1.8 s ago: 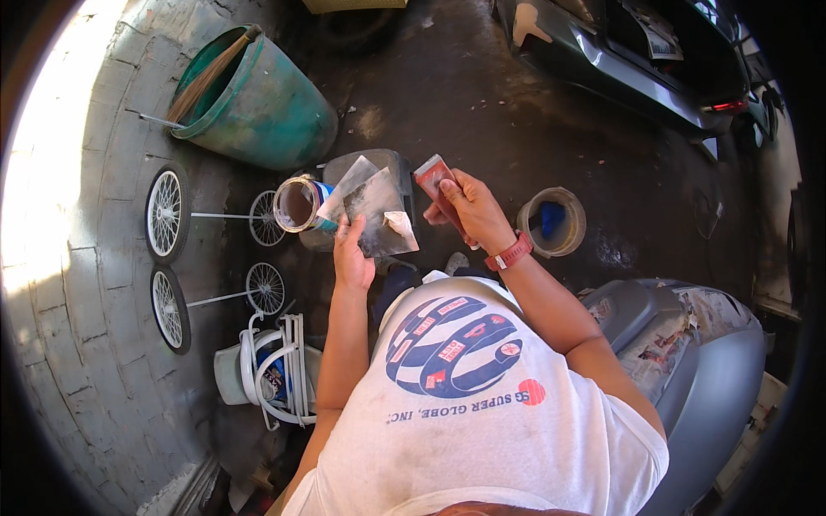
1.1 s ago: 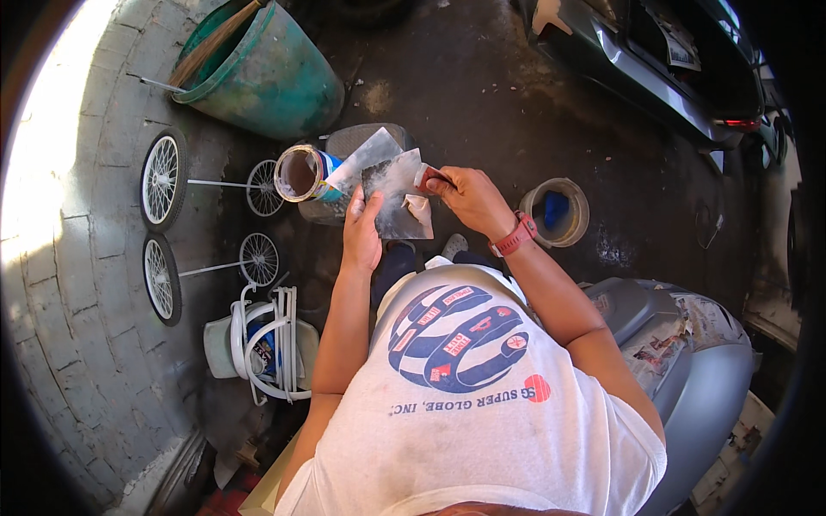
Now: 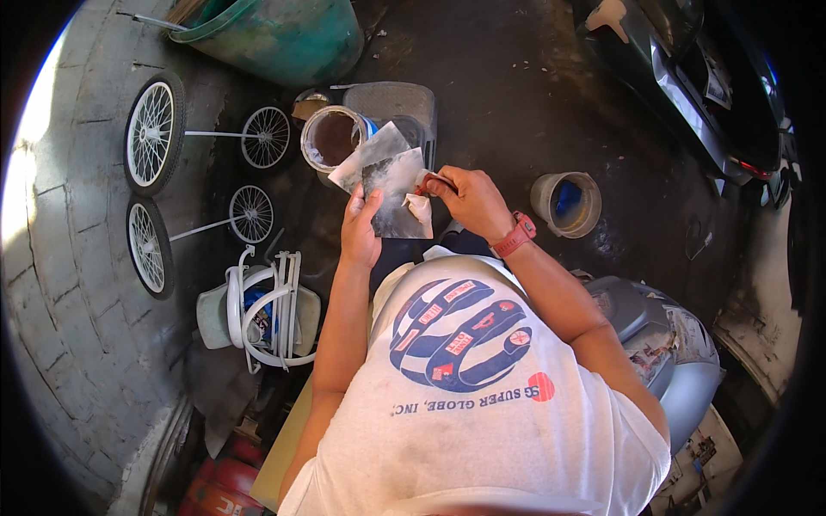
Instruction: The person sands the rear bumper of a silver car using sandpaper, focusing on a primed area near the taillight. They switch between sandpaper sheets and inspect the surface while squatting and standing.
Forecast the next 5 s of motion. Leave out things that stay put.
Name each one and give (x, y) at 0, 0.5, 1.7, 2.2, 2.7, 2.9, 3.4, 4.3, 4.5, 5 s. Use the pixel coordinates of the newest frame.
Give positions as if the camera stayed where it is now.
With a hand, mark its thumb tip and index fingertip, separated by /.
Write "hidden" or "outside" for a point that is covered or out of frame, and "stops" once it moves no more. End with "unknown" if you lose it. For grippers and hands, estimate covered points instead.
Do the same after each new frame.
red hardener tube: (436, 183) (405, 169) (497, 153) (497, 153) hidden hidden hidden hidden hidden hidden
metal scraper plate with putty blob: (398, 196) (277, 214) (576, 110) (634, 134) (635, 58) outside outside outside outside (661, 19)
thin metal spreader plate: (368, 154) (259, 181) (621, 156) (667, 173) (658, 99) (645, 42) (627, 10) (651, 11) (646, 16) (684, 58)
left hand: (376, 191)/(377, 169) (257, 212)/(257, 198) (577, 111)/(547, 81) (633, 119)/(630, 103) (628, 47)/(616, 33) outside outside outside outside (662, 9)/(650, 2)
right hand: (433, 183)/(437, 189) (410, 152)/(408, 152) (615, 181)/(600, 156) (659, 192)/(659, 157) (658, 129)/(646, 91) (650, 78)/(635, 37) (632, 15)/(632, 7) (647, 23)/outside (641, 34)/outside (684, 77)/(678, 47)

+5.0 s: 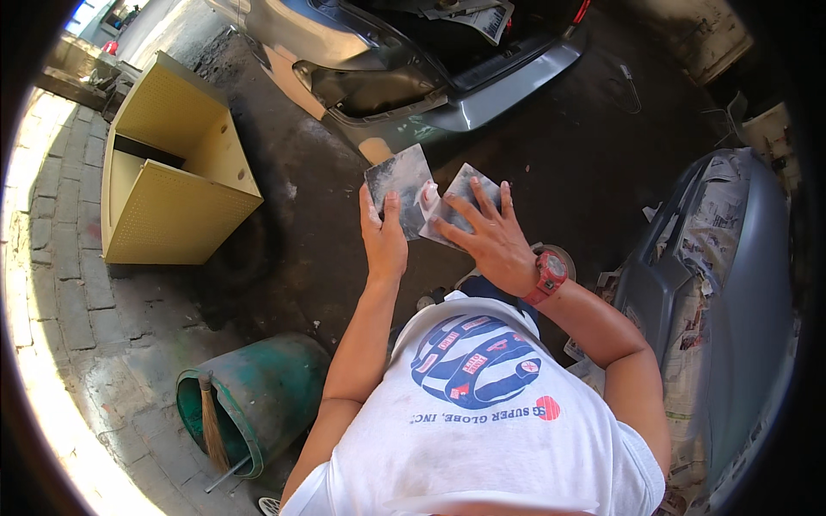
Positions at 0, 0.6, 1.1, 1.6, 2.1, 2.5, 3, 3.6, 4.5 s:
metal scraper plate with putty blob: (401, 191) (532, 114) (599, 101) (625, 67) (637, 50) (677, 65) (678, 50) (683, 38) (701, 53)
thin metal spreader plate: (462, 208) (573, 156) (637, 135) (646, 109) (674, 79) (703, 92) (698, 71) (696, 43) hidden
left hand: (387, 194)/(374, 179) (526, 115)/(516, 101) (598, 88)/(586, 80) (625, 58)/(622, 62) (637, 40)/(628, 36) (678, 55)/(669, 50) (678, 41)/(668, 36) (678, 27)/(676, 29) (702, 45)/(696, 44)
right hand: (485, 229)/(446, 216) (574, 190)/(578, 160) (638, 140)/(634, 123) (654, 106)/(653, 104) (668, 84)/(662, 64) (694, 94)/(696, 78) (696, 73)/(691, 63) (696, 46)/(697, 40) (716, 67)/(716, 62)

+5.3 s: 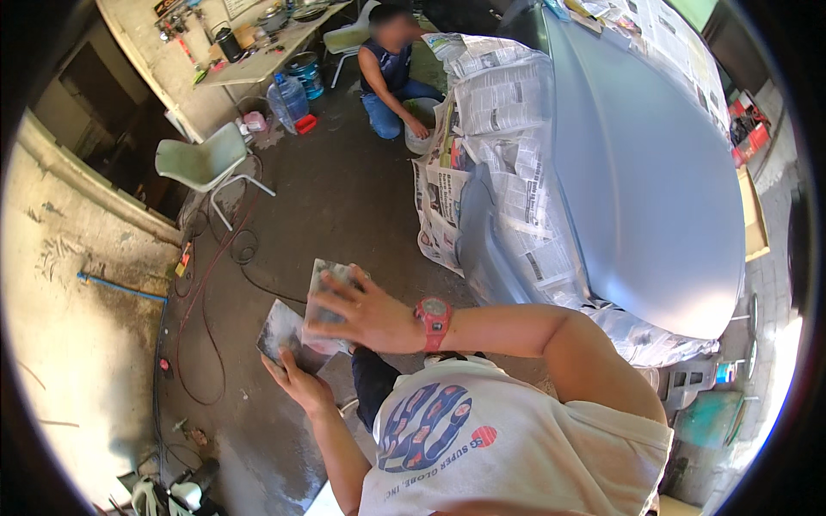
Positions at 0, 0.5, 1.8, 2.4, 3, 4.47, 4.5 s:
metal scraper plate with putty blob: (292, 338) (204, 263) (291, 78) (307, 44) (315, 42) (315, 30) (316, 30)
thin metal spreader plate: (332, 304) (240, 247) (323, 79) (298, 41) (328, 26) (312, 41) (316, 41)
left hand: (278, 349)/(262, 344) (186, 269)/(187, 270) (281, 74)/(291, 75) (300, 38)/(303, 44) (311, 33)/(320, 39) (309, 25)/(322, 26) (309, 24)/(323, 26)
right hand: (346, 332)/(319, 329) (243, 273)/(224, 270) (326, 76)/(331, 73) (290, 55)/(283, 42) (316, 39)/(316, 28) (318, 34)/(330, 33) (319, 38)/(332, 34)

